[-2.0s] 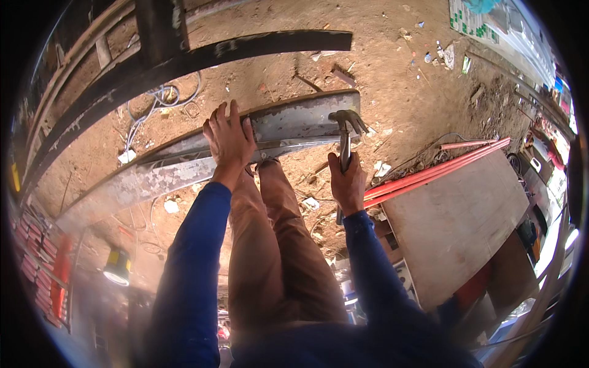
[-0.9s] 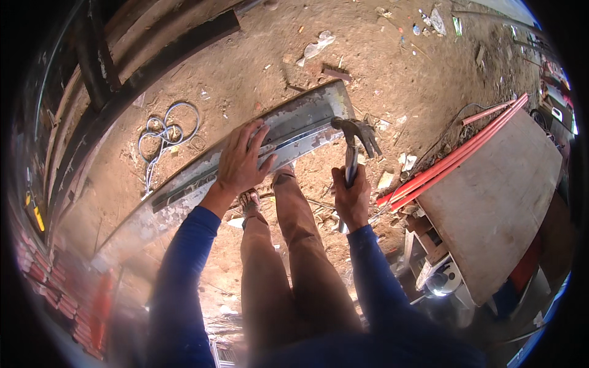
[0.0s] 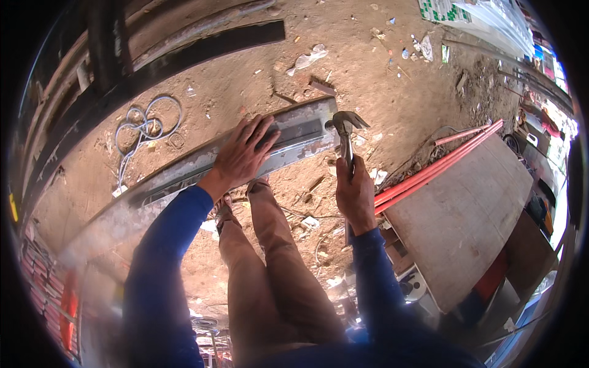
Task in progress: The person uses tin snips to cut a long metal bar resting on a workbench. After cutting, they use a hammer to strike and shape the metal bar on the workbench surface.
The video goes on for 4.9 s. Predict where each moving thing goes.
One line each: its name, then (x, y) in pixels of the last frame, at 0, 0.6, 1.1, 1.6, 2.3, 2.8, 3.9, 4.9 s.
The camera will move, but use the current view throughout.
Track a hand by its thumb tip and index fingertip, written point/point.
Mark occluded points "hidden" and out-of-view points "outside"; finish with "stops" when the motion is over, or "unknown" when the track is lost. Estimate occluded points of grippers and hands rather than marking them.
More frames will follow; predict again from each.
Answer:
claw hammer: (347, 150) (352, 150) (338, 133) (331, 126) (335, 128) (346, 134) (319, 144) (313, 144)
long thin metal bar: (230, 159) (235, 155) (232, 164) (229, 166) (229, 166) (228, 165) (227, 168) (218, 170)
left hand: (268, 156)/(277, 130) (297, 141)/(303, 110) (297, 138)/(302, 112) (295, 137)/(301, 112) (296, 139)/(302, 113) (297, 138)/(302, 113) (293, 146)/(291, 116) (278, 153)/(272, 117)
right hand: (340, 160)/(347, 160) (347, 161)/(352, 158) (335, 141)/(342, 147) (329, 133)/(340, 143) (332, 137)/(344, 146) (341, 143)/(351, 151) (319, 154)/(332, 160) (308, 154)/(321, 161)

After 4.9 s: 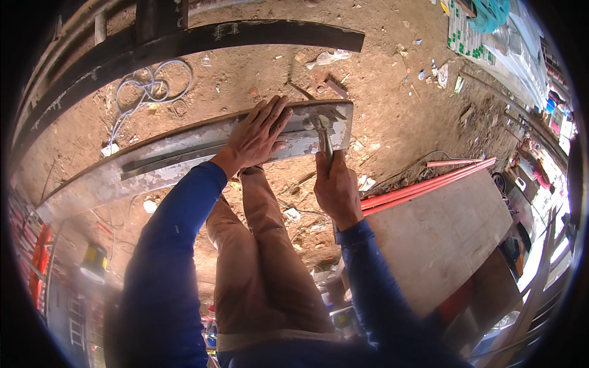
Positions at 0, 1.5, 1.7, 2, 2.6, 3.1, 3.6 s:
claw hammer: (326, 144) (358, 166) (351, 158) (335, 154) (343, 152) (345, 158) (351, 160)
long thin metal bar: (223, 149) (231, 147) (235, 147) (236, 146) (234, 148) (237, 147) (240, 147)
left hand: (285, 144)/(288, 108) (295, 154)/(298, 112) (304, 150)/(311, 113) (304, 145)/(310, 113) stops
right hand: (320, 153)/(330, 162) (349, 173)/(354, 181) (342, 167)/(348, 175) (327, 163)/(336, 171) (332, 161)/(341, 170) (337, 164)/(344, 173) (343, 166)/(347, 176)

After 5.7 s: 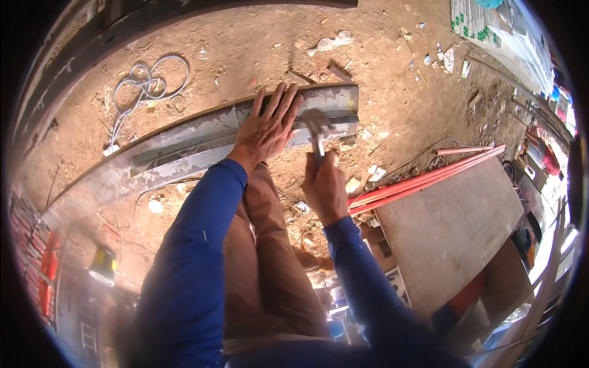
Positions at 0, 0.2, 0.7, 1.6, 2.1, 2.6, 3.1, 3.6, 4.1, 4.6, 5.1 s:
claw hammer: (318, 145) (323, 145) (312, 150) (314, 154) (327, 164) (334, 199) (343, 189) (374, 200) (374, 237) (373, 242) (362, 214)
long thin metal bar: (237, 141) (235, 139) (233, 140) (232, 140) (231, 140) (235, 137) (273, 128) (274, 127) (271, 130) (277, 136) (232, 142)
left hand: (293, 134)/(299, 99) (295, 135)/(298, 97) (270, 146)/(266, 103) unknown
right hand: (311, 155)/(323, 164) (314, 155)/(324, 165) (304, 159)/(315, 168) (300, 162)/(313, 169) (313, 171)/(320, 178) (322, 208)/(325, 213) (335, 196)/(326, 201) (368, 207)/(355, 208) (368, 237)/(357, 234) (371, 241)/(359, 239) (350, 210)/(343, 209)

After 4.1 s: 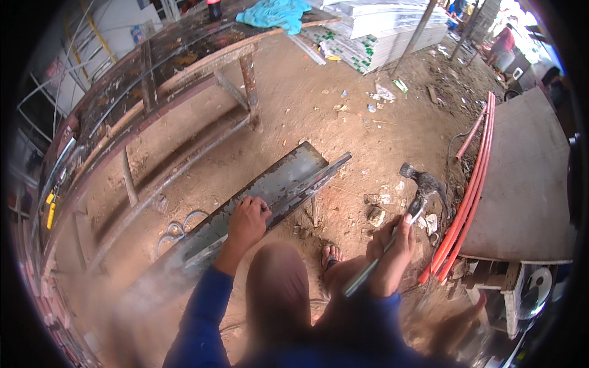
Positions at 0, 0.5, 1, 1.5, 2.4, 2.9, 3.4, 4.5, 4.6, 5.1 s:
claw hammer: (414, 210) (424, 219) (378, 200) (307, 165) (307, 164) (321, 167) (346, 182) (296, 193) (292, 188) (293, 199)
long thin metal bar: (274, 211) (277, 208) (240, 223) (239, 226) (240, 228) (238, 227) (254, 209) (249, 215) stops
left hand: (268, 213)/(262, 208) (286, 212)/(284, 196) (248, 206)/(241, 189) (268, 174)/(252, 163) (267, 174)/(250, 164) (267, 173)/(250, 163) (274, 174)/(258, 164) (251, 184)/(234, 176) stops
right hand: (409, 216)/(397, 225) (421, 220)/(408, 232) (362, 206)/(360, 214) (315, 182)/(311, 172) (304, 176)/(322, 181) (318, 176)/(331, 179) (341, 189)/(347, 202) (296, 202)/(310, 206) (287, 201)/(303, 204) (293, 208)/(310, 212)

